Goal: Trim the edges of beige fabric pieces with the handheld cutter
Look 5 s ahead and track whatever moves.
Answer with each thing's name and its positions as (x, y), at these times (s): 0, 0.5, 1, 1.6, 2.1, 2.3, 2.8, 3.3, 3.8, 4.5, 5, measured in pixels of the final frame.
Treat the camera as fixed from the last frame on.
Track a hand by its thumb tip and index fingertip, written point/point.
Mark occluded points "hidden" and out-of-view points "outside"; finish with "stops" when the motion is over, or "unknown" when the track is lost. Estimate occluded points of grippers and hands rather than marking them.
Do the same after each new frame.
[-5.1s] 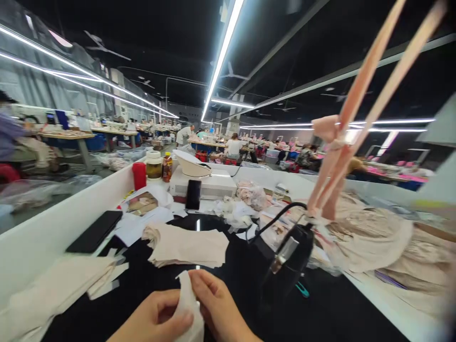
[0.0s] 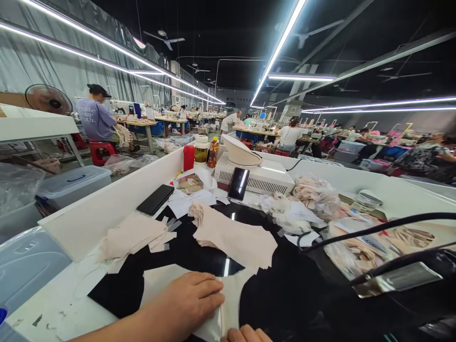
black handheld electric cutter: (395, 290) (395, 290) (395, 290) (385, 305) outside outside outside outside outside outside outside
left hand: (220, 303)/(224, 299) (222, 310)/(229, 303) outside outside outside outside outside outside outside outside outside

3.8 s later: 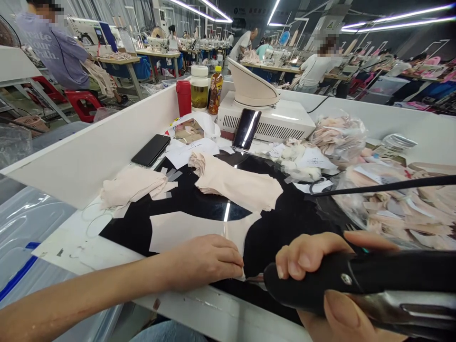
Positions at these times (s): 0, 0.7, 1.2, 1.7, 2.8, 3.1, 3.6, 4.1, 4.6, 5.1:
black handheld electric cutter: (374, 288) (372, 290) (376, 291) (376, 289) (373, 285) (373, 285) (406, 283) (382, 217) (365, 213) (359, 212)
beige fabric piece: (199, 231) (200, 232) (199, 232) (200, 231) (199, 231) (199, 231) (198, 233) (186, 241) (182, 240) (181, 240)
left hand: (239, 275)/(246, 279) (238, 278)/(243, 281) (237, 279)/(244, 281) (235, 276)/(243, 277) (238, 280)/(244, 278) (238, 278)/(244, 275) (235, 281)/(242, 279) (245, 266)/(251, 263) (251, 255)/(255, 244) (250, 256)/(257, 242)
right hand: (329, 283)/(359, 241) (323, 277)/(357, 241) (324, 277)/(355, 243) (328, 276)/(356, 242) (316, 274)/(347, 239) (325, 278)/(354, 243) (346, 275)/(403, 231) (323, 209)/(378, 196) (316, 208)/(369, 196) (313, 207)/(355, 201)

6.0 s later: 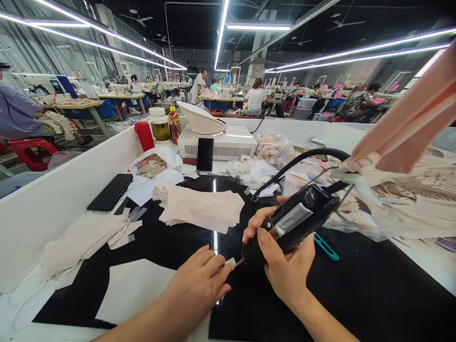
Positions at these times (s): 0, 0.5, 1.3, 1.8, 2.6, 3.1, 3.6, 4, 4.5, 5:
black handheld electric cutter: (292, 220) (301, 221) (292, 216) (303, 224) (304, 226) (304, 227) (296, 223) (284, 227) (295, 228) (300, 243)
left hand: (231, 282)/(232, 268) (231, 283)/(232, 267) (217, 280)/(222, 268) (204, 288)/(219, 280) (214, 287)/(230, 281) (210, 290)/(224, 287) (213, 292)/(225, 287) (216, 293)/(228, 285) (215, 291)/(226, 287) (215, 291)/(228, 289)
right hand: (256, 224)/(278, 203) (259, 226)/(284, 204) (255, 221)/(278, 207) (255, 230)/(284, 211) (255, 233)/(283, 221) (257, 232)/(288, 213) (254, 228)/(280, 207) (244, 231)/(267, 211) (253, 230)/(277, 210) (255, 248)/(276, 218)

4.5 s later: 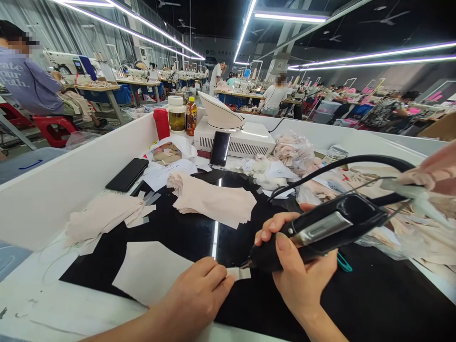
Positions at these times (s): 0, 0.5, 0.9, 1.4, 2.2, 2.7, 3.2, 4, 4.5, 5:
black handheld electric cutter: (321, 231) (327, 245) (344, 243) (339, 247) (366, 283) (385, 305) (380, 306) (378, 292) (379, 298) (384, 307)
beige fabric piece: (165, 273) (164, 273) (164, 272) (164, 273) (183, 256) (184, 257) stops
left hand: (221, 279)/(231, 278) (222, 279)/(234, 280) (221, 279)/(232, 278) (215, 283)/(232, 278) (199, 277)/(226, 268) (227, 292)/(228, 271) (229, 331)/(237, 283) (231, 330)/(234, 286) (227, 284)/(235, 282) (224, 303)/(238, 291)
right hand: (272, 227)/(300, 210) (275, 244)/(300, 219) (285, 239)/(314, 218) (285, 243)/(312, 220) (298, 264)/(337, 245) (295, 280)/(342, 260) (299, 282)/(342, 261) (296, 275)/(340, 253) (295, 278)/(339, 256) (299, 280)/(347, 259)

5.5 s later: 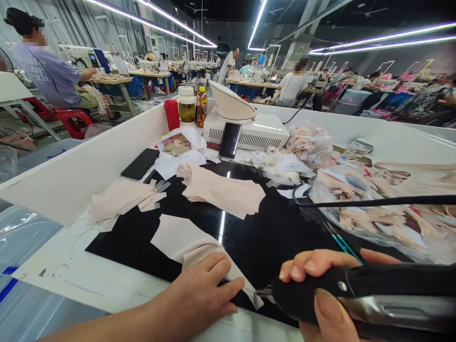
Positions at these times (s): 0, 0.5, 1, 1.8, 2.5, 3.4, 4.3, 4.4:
black handheld electric cutter: (374, 298) (356, 262) (357, 247) (327, 236) (338, 256) (321, 236) (312, 220) (328, 220)
left hand: (238, 310)/(242, 279) (241, 319)/(244, 277) (240, 321)/(241, 280) (239, 321)/(242, 282) (231, 298)/(233, 275) (234, 320)/(234, 276) (207, 268)/(225, 263) (198, 258)/(216, 258)
right hand: (313, 273)/(362, 252) (300, 245)/(342, 224) (292, 239)/(329, 216) (272, 227)/(305, 210) (278, 248)/(313, 224) (267, 230)/(302, 211) (261, 220)/(295, 200) (272, 218)/(308, 197)

